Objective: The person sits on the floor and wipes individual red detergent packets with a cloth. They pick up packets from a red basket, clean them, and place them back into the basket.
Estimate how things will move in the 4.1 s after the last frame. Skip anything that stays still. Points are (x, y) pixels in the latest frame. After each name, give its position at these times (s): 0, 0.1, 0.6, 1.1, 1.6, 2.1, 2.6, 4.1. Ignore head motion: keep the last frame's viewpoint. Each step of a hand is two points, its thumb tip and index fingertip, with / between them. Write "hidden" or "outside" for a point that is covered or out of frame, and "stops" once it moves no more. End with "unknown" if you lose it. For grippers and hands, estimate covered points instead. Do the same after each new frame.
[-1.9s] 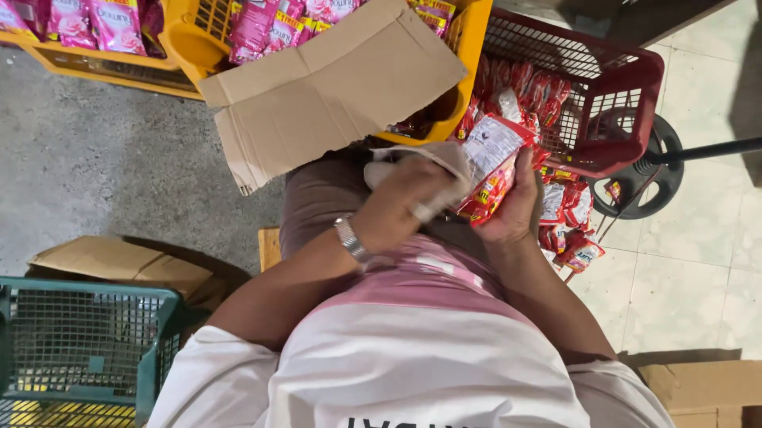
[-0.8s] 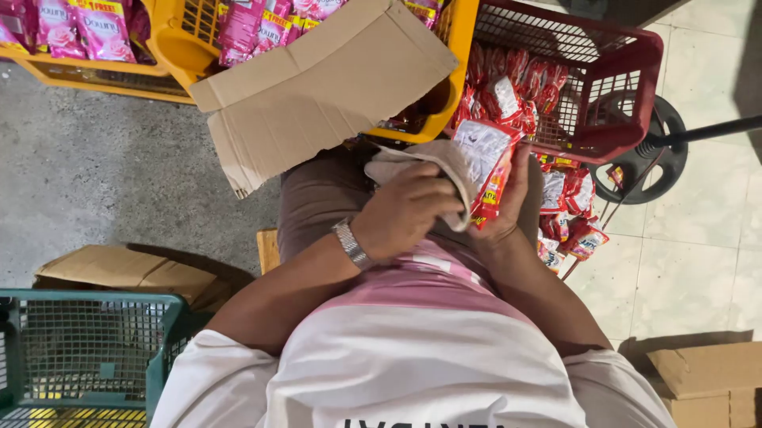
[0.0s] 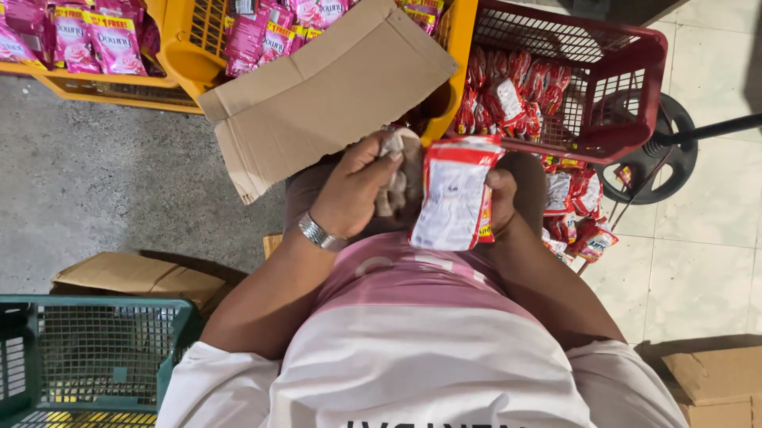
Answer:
brown wiping cloth: (399, 172) (391, 178) (376, 130) (376, 175) (402, 167) (401, 167) (370, 184) (405, 133)
bundle of red Surf detergent packets: (456, 194) (459, 197) (539, 126) (488, 133) (458, 130) (457, 149) (455, 169) (436, 179)
left hand: (391, 160)/(402, 150) (378, 152)/(385, 138) (397, 199)/(412, 157) (408, 171)/(428, 125) (466, 190)/(486, 154) (465, 199)/(482, 174) (410, 188)/(424, 173) (422, 170)/(435, 146)
right hand: (496, 182)/(456, 161) (498, 181)/(451, 158) (556, 115)/(612, 100) (538, 114)/(505, 94) (456, 147)/(468, 115) (443, 157)/(449, 134) (510, 137)/(468, 133) (442, 164)/(435, 142)

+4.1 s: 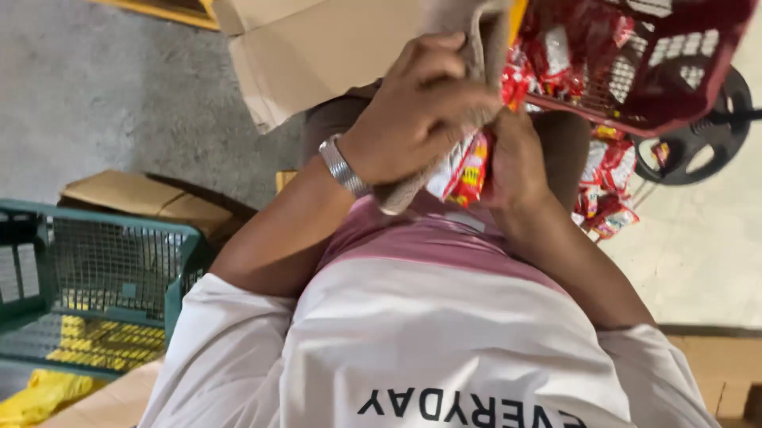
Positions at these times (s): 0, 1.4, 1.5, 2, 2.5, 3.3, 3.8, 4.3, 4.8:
brown wiping cloth: (458, 83) (456, 115) (470, 118) (471, 126) (464, 157) (463, 138) (444, 145) (440, 141) (424, 142)
bundle of red Surf detergent packets: (479, 143) (531, 105) (540, 115) (561, 108) (640, 110) (621, 126) (600, 78) (581, 74) (578, 73)
left hand: (470, 129)/(492, 102) (484, 176)/(488, 88) (496, 184)/(500, 93) (486, 166)/(495, 119) (468, 153)/(480, 130) (470, 140)/(470, 125) (446, 150)/(446, 144) (443, 142)/(442, 142) (428, 154)/(429, 152)
right hand: (489, 126)/(484, 100) (477, 115)/(535, 69) (501, 112)/(532, 81) (515, 112)/(492, 104) (535, 128)/(551, 104) (578, 163)/(595, 145) (579, 107)/(599, 93) (562, 101)/(581, 91) (545, 96)/(577, 90)

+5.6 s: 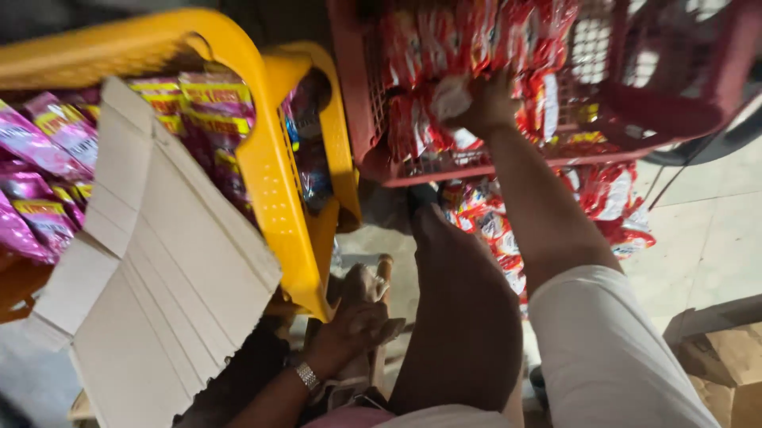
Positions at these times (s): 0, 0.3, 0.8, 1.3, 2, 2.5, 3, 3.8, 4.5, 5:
brown wiping cloth: (361, 311) (371, 327) (385, 400) outside outside outside outside outside outside outside
bundle of red Surf detergent packets: (452, 101) (476, 136) (647, 398) outside outside outside outside outside outside outside
left hand: (382, 331)/(382, 318) (385, 338)/(388, 314) (389, 398)/(391, 359) outside outside outside outside outside outside outside
right hand: (446, 122)/(478, 78) (478, 147)/(500, 112) outside/(665, 339) outside outside outside outside outside outside outside

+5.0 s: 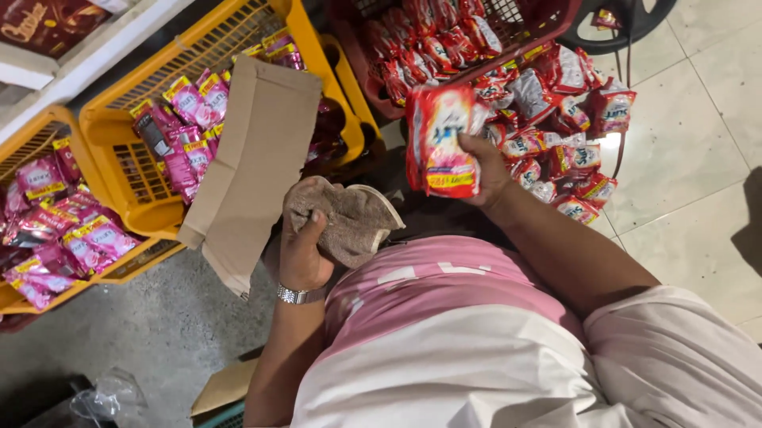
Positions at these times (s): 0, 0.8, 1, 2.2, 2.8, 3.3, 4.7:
brown wiping cloth: (343, 218) (388, 186) (396, 212) (366, 180) (392, 245) (390, 225) (379, 207)
bundle of red Surf detergent packets: (444, 140) (406, 184) (419, 164) (392, 147) (364, 173) (455, 180) (468, 132)
left hand: (318, 209)/(310, 180) (419, 220)/(420, 177) (413, 256)/(425, 218) (401, 221)/(407, 186) (361, 210)/(362, 183) (383, 206)/(389, 178) (388, 228)/(374, 182)
right hand: (459, 142)/(431, 132) (422, 132)/(376, 157) (460, 120)/(405, 137) (411, 128)/(383, 126) (425, 150)/(357, 124) (483, 181)/(447, 145) (495, 101)/(456, 101)

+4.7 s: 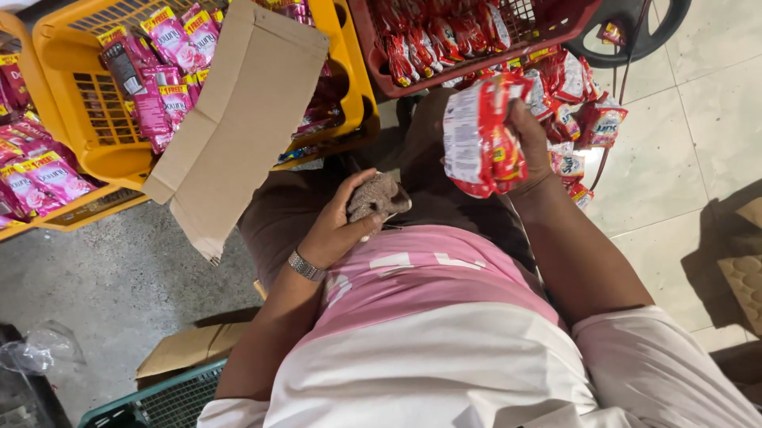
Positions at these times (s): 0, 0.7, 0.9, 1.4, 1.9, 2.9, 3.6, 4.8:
brown wiping cloth: (379, 197) (396, 155) (379, 177) (372, 172) (379, 163) (369, 192) (343, 188) (341, 200)
bundle of red Surf detergent packets: (486, 134) (414, 142) (406, 210) (412, 204) (426, 197) (397, 201) (432, 151) (438, 151)
left hand: (386, 222)/(377, 170) (437, 208)/(449, 158) (394, 181)/(397, 139) (390, 184)/(391, 135) (387, 187)/(393, 149) (389, 194)/(372, 146) (341, 172)/(323, 138) (334, 176)/(336, 144)
right hand: (522, 107)/(479, 99) (433, 118)/(383, 131) (422, 123)/(379, 133) (413, 128)/(368, 138) (410, 165)/(391, 169) (389, 240)/(382, 156) (435, 154)/(424, 139) (463, 132)/(432, 123)

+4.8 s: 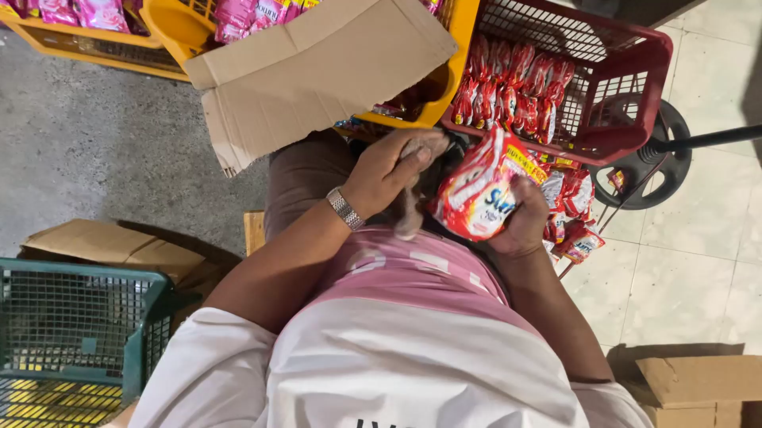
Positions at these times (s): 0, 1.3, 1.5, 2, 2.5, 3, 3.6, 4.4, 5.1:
brown wiping cloth: (414, 178) (420, 176) (418, 183) (393, 174) (388, 201) (378, 199) (390, 184) (432, 193) (418, 213)
bundle of red Surf detergent packets: (488, 187) (475, 180) (474, 179) (445, 152) (429, 145) (420, 146) (437, 176) (519, 200) (463, 195)
left hand: (424, 155)/(438, 131) (446, 162)/(447, 125) (450, 191)/(449, 140) (424, 164)/(416, 127) (399, 156)/(402, 133) (396, 158)/(392, 127) (417, 182)/(412, 146) (444, 188)/(447, 154) (446, 194)/(451, 140)
right hand: (521, 182)/(493, 163) (531, 168)/(492, 153) (529, 160)/(491, 152) (433, 189)/(457, 152) (442, 208)/(464, 163) (438, 201)/(453, 185) (437, 213)/(445, 212) (532, 217)/(497, 204) (458, 238)/(468, 192)

